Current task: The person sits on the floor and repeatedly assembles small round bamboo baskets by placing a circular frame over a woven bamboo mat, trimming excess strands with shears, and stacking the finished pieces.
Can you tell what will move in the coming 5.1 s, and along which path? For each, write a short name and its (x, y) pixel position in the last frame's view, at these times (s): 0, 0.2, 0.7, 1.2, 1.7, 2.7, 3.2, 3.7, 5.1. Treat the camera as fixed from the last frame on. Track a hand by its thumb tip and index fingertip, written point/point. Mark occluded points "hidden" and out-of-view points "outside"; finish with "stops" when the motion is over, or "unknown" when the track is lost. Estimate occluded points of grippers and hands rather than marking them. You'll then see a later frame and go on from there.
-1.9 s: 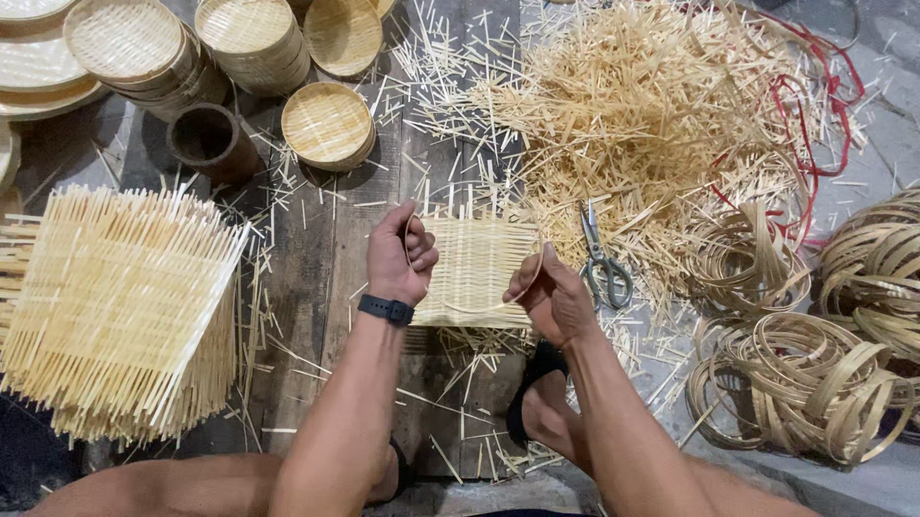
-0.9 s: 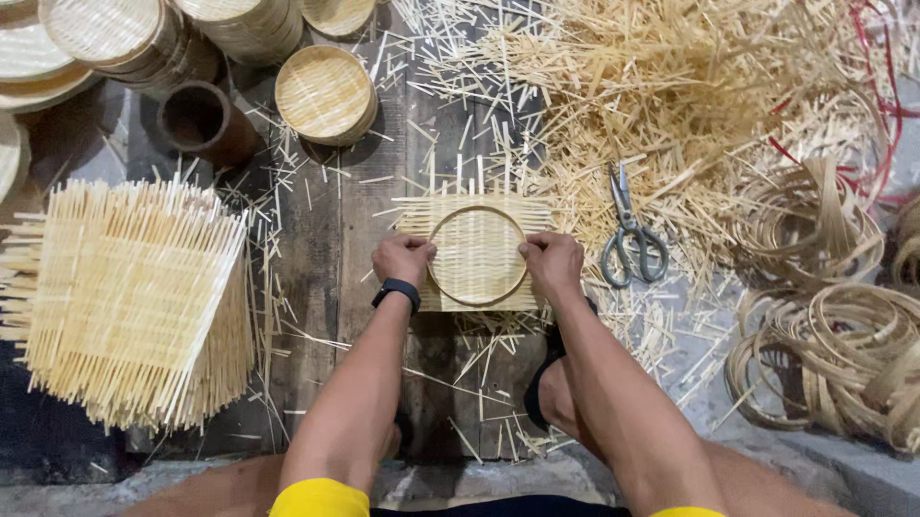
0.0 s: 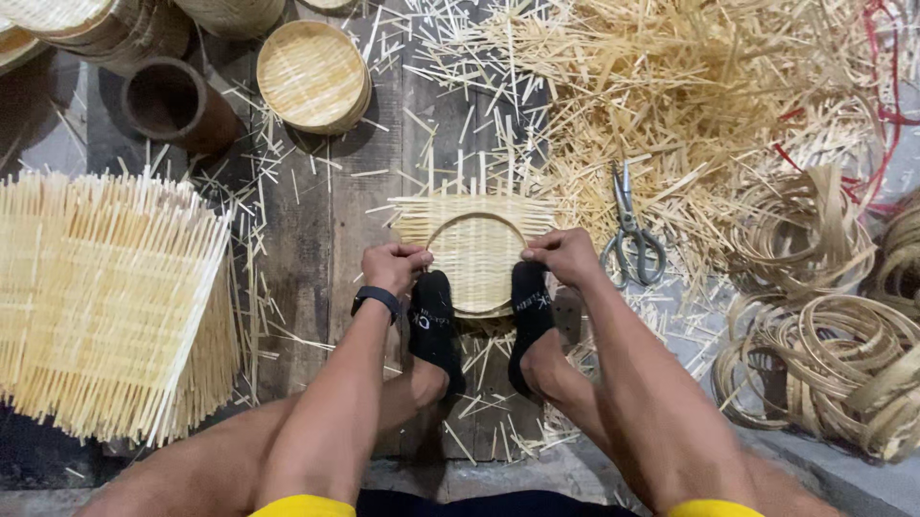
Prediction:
woven bamboo mat: (476, 254) (466, 245) (469, 225) (472, 249) (529, 250) (497, 267) (499, 268) (516, 265) (518, 260)
bamboo ring frame: (476, 264) (463, 265) (471, 250) (471, 268) (503, 245) (481, 281) (482, 280) (497, 282) (496, 274)
metal shears: (630, 230) (630, 230) (630, 230) (630, 230) (630, 230) (609, 285) (563, 302) (570, 282) (557, 271)
round wooden mold with block handle: hidden hidden hidden hidden hidden (485, 277) (488, 277) (503, 278) (502, 272)
left hand: (428, 254)/(423, 251) (435, 221)/(434, 217) (457, 205)/(459, 205) (463, 211)/(456, 219) (486, 275)/(492, 242) (497, 295)/(493, 233) (477, 300)/(488, 244) (518, 310)/(516, 253) (524, 301)/(497, 243)
right hand: (523, 253)/(531, 240) (467, 308)/(476, 239) (450, 304)/(448, 254) (485, 216)/(488, 232) (695, 251)/(699, 252) (592, 306)/(597, 319) (548, 320)/(556, 338) (583, 302)/(599, 293) (564, 292)/(594, 275)

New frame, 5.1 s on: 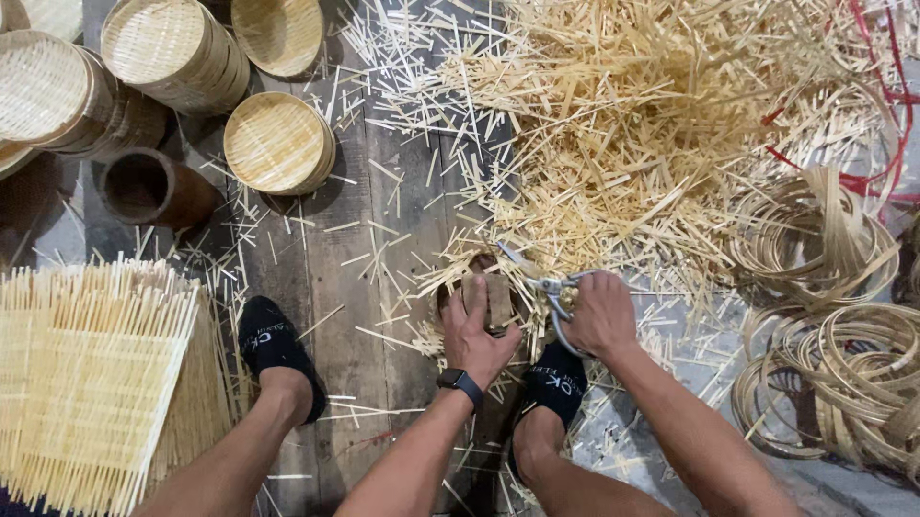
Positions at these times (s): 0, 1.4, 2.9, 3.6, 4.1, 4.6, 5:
bamboo ring frame: (480, 302) (478, 311) (476, 318) (485, 322) (488, 320) (482, 299) (482, 295)
metal shears: (549, 289) (556, 287) (630, 263) stops
round wooden mold with block handle: (486, 299) (481, 308) (476, 318) (485, 323) (488, 319) (482, 297) (505, 307)
left hand: (513, 325)/(477, 270) (502, 337)/(499, 297) (453, 276)/(431, 254) (460, 270)/(449, 261) (449, 318)/(441, 317) (461, 325)/(470, 329) (478, 310)/(471, 286)
right hand: (560, 309)/(591, 288) (581, 295)/(591, 290) (614, 296)/(657, 278) (523, 306)/(534, 301) (528, 313)/(532, 318) (509, 328)/(509, 332) (490, 330)/(524, 292)

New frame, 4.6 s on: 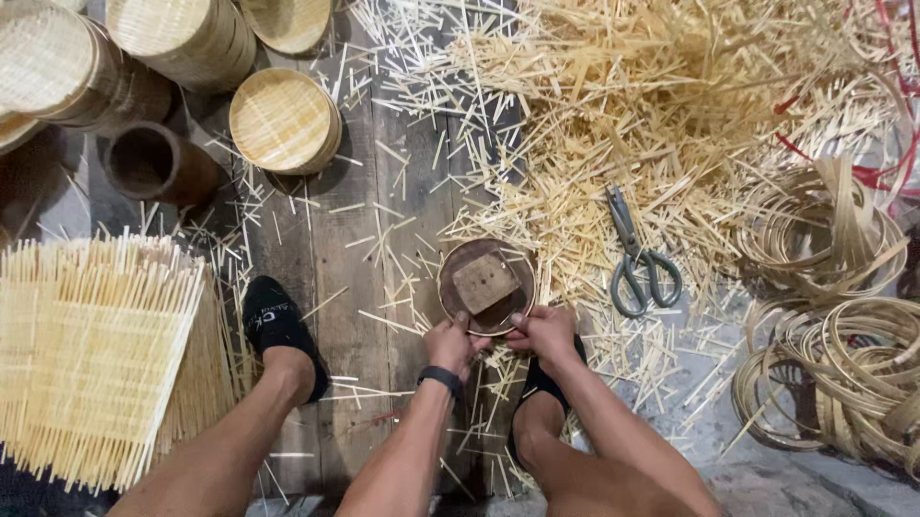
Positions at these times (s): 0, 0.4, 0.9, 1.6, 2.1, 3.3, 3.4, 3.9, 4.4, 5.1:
woven bamboo mat: hidden (485, 282) (435, 290) (362, 177) (297, 129) (297, 98) stops
bamboo ring frame: (486, 286) (485, 281) (434, 288) (351, 173) (281, 121) hidden hidden hidden hidden hidden
round wooden mold with block handle: (486, 284) (508, 294) (586, 284) (624, 300) (633, 301) (455, 284) (455, 284) hidden hidden hidden
woven bamboo mat: (93, 359) (93, 359) (93, 359) (93, 359) (93, 359) (55, 376) (192, 285) (460, 281) (465, 279) (462, 274)
bunch of bamboo rings: hidden hidden hidden hidden hidden hidden hidden hidden (818, 228) (890, 251)
left hand: (464, 311)/(473, 315) (480, 296)/(474, 272) (393, 250)/(395, 279) (361, 243)/(367, 219) (308, 186)/(311, 160) (116, 324)/(118, 319) (205, 312)/(210, 305) (468, 345)/(467, 330) (409, 287)/(395, 278) (416, 282)/(362, 251)
right hand: (512, 316)/(512, 320) (492, 316)/(528, 280) (582, 292)/(620, 268) (610, 310)/(658, 280) (617, 318)/(667, 282) (524, 288)/(518, 294) (536, 278)/(521, 284) (514, 287)/(516, 279) (516, 285)/(515, 275) (796, 291)/(792, 283)

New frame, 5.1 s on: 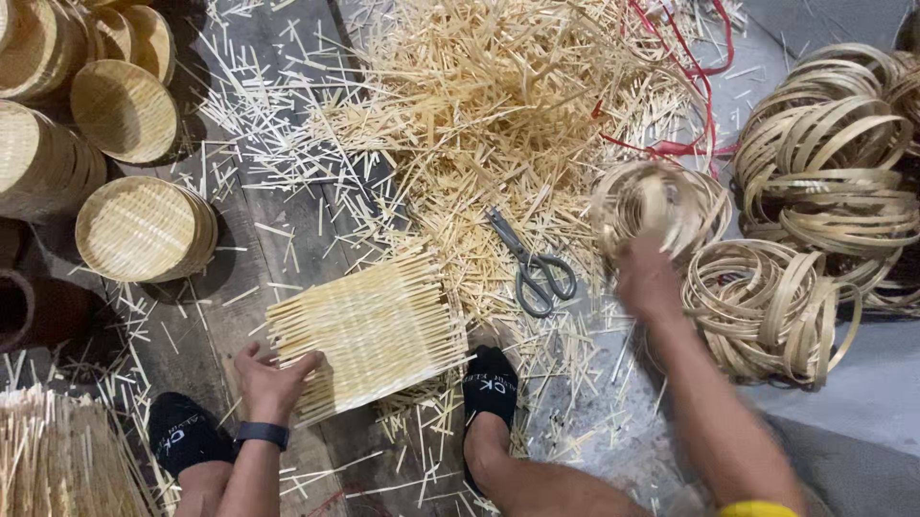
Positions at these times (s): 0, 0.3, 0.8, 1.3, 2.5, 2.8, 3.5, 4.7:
woven bamboo mat: (368, 336) (376, 328) (375, 311) stops
bamboo ring frame: (654, 215) (618, 306) (695, 340) (625, 318) (628, 338) (609, 319) (515, 360) (363, 400)
bunch of bamboo rings: (661, 213) (621, 303) (692, 338) (626, 313) (616, 333) (667, 311) (568, 351) (568, 351)
left hand: (316, 358)/(252, 345) (305, 344)/(223, 346) (286, 338)/(219, 343) (274, 333)/(208, 334) (566, 314)/(571, 325) (575, 304)/(586, 317) (440, 307)/(459, 314) (289, 323)/(283, 360)
right hand: (625, 261)/(620, 256) (617, 366)/(598, 343) (680, 398)/(675, 386) (607, 348)/(610, 346) (676, 387)/(683, 379) (724, 376)/(728, 371) (569, 320)/(580, 284) (389, 308)/(408, 343)

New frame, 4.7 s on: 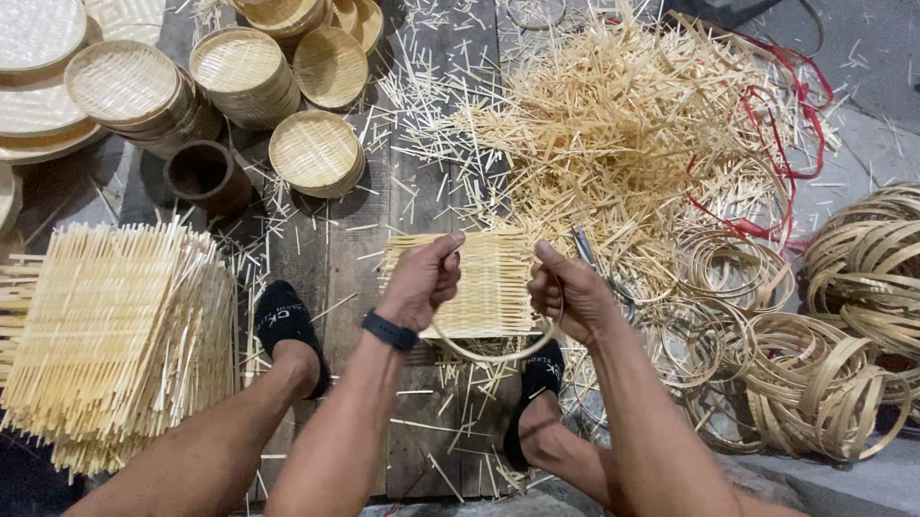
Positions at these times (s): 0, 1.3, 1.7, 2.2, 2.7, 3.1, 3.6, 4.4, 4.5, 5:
woven bamboo mat: (467, 283) (467, 283) (467, 283) (467, 283) (467, 283) (460, 284) (454, 288) (458, 299) stops
bamboo ring frame: (493, 313) (450, 287) (451, 293) (451, 291) (449, 291) (455, 288) (450, 294) (456, 304) (454, 307) (450, 298)
left hand: (458, 236)/(446, 261) (408, 291)/(403, 285) (409, 291)/(402, 288) (407, 290)/(400, 285) (405, 282)/(397, 274) (444, 251)/(443, 243) (445, 260)/(444, 249) (450, 263)/(447, 253) (450, 263)/(448, 253) (446, 257)/(445, 253)
right hand: (543, 247)/(542, 281) (491, 283)/(496, 277) (493, 285)/(498, 279) (493, 283)/(497, 279) (474, 296)/(493, 267) (432, 322)/(431, 277) (427, 346)/(434, 292) (457, 344)/(463, 346) (455, 343)/(458, 339) (437, 356)/(459, 353)

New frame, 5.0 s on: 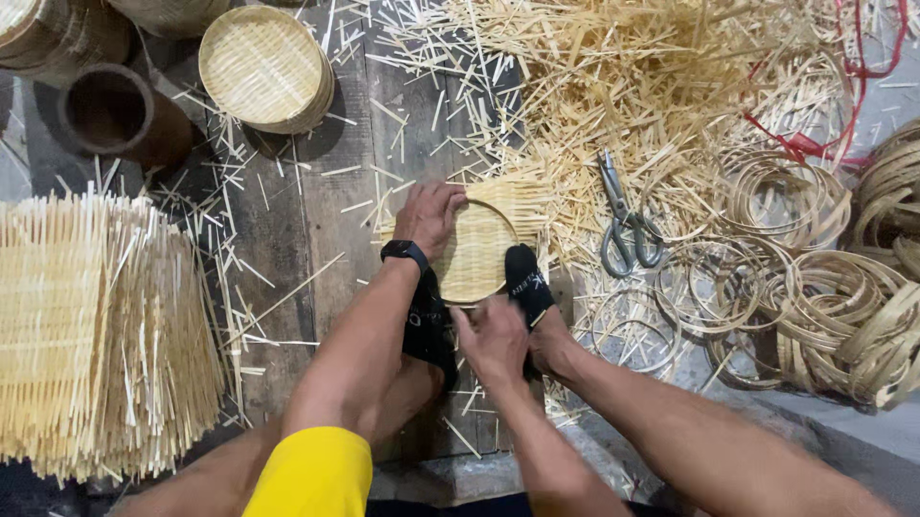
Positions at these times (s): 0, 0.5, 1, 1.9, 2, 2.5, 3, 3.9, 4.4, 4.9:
metal shears: (624, 218) (624, 218) (624, 218) (624, 218) (624, 218) (624, 218) (603, 225) (536, 272) (543, 246) (552, 241)
round wooden mold with block handle: hidden hidden hidden hidden hidden hidden (446, 237) (477, 236) (487, 245) (484, 249)
woven bamboo mat: (469, 240) (471, 237) (464, 263) (454, 264) (453, 260) (498, 240) (444, 247) (461, 249) (472, 253) (474, 245)
bamboo ring frame: (469, 250) (464, 243) (465, 260) (454, 260) (454, 257) (504, 243) (448, 240) (474, 241) (484, 248) (484, 250)
left hand: (462, 201)/(461, 194) (450, 189)/(453, 189) (458, 197)/(453, 198) (407, 244)/(405, 252) (412, 239)/(410, 244) (490, 235)/(484, 194) (466, 264)/(415, 230) (486, 277)/(492, 217) (515, 265)/(474, 215) (507, 273)/(484, 215)
right hand: (456, 316)/(481, 311) (444, 293)/(450, 227) (478, 184)/(484, 218) (406, 206)/(435, 212) (412, 206)/(442, 222) (701, 210)/(714, 210) (603, 264)/(625, 246) (522, 289)/(540, 309) (560, 263)/(579, 256) (570, 251)/(579, 240)

